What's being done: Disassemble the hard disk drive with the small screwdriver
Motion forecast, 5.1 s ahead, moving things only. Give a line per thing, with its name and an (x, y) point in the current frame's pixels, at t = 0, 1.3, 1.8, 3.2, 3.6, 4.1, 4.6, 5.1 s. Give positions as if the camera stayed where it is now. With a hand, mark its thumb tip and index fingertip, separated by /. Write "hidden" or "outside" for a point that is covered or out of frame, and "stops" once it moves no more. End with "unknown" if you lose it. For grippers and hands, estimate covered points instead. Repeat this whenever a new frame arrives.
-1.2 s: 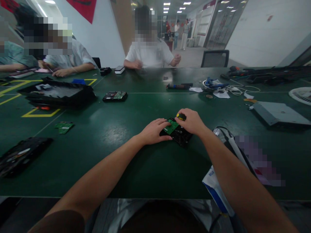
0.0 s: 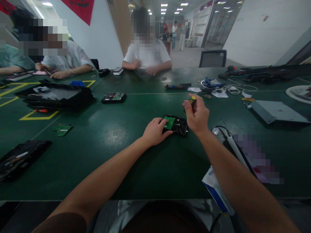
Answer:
small yellow and black screwdriver: (191, 104) (181, 108) (182, 108) (182, 108) (181, 109) (181, 108) stops
right hand: (186, 102)/(189, 94) (177, 109)/(177, 96) (176, 109)/(177, 98) (177, 109)/(178, 96) (174, 112)/(175, 100) (175, 111)/(176, 98) (175, 110)/(177, 97) (174, 110)/(179, 99)

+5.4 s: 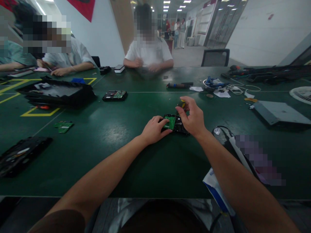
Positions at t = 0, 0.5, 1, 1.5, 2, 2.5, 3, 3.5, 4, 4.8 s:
left hand: (171, 131)/(170, 121) (170, 131)/(169, 121) (172, 133)/(170, 121) (175, 133)/(170, 122) (179, 132)/(170, 123) (173, 134)/(170, 122) stops
right hand: (178, 109)/(180, 98) (177, 109)/(181, 98) (178, 107)/(180, 99) (183, 105)/(180, 95) (179, 107)/(183, 94) (178, 109)/(181, 95) (176, 110)/(180, 98) (180, 108)/(181, 95) stops

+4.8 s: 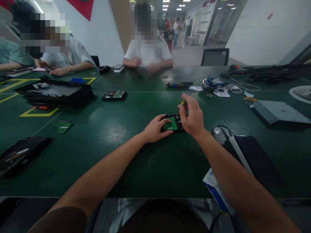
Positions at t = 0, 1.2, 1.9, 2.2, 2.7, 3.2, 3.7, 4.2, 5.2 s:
left hand: (172, 132)/(171, 121) (247, 162)/(251, 156) (203, 124)/(208, 116) (166, 124)/(165, 112) (171, 130)/(169, 116) (172, 133)/(170, 117) (171, 132)/(170, 122) (172, 132)/(167, 115) (172, 132)/(168, 117)

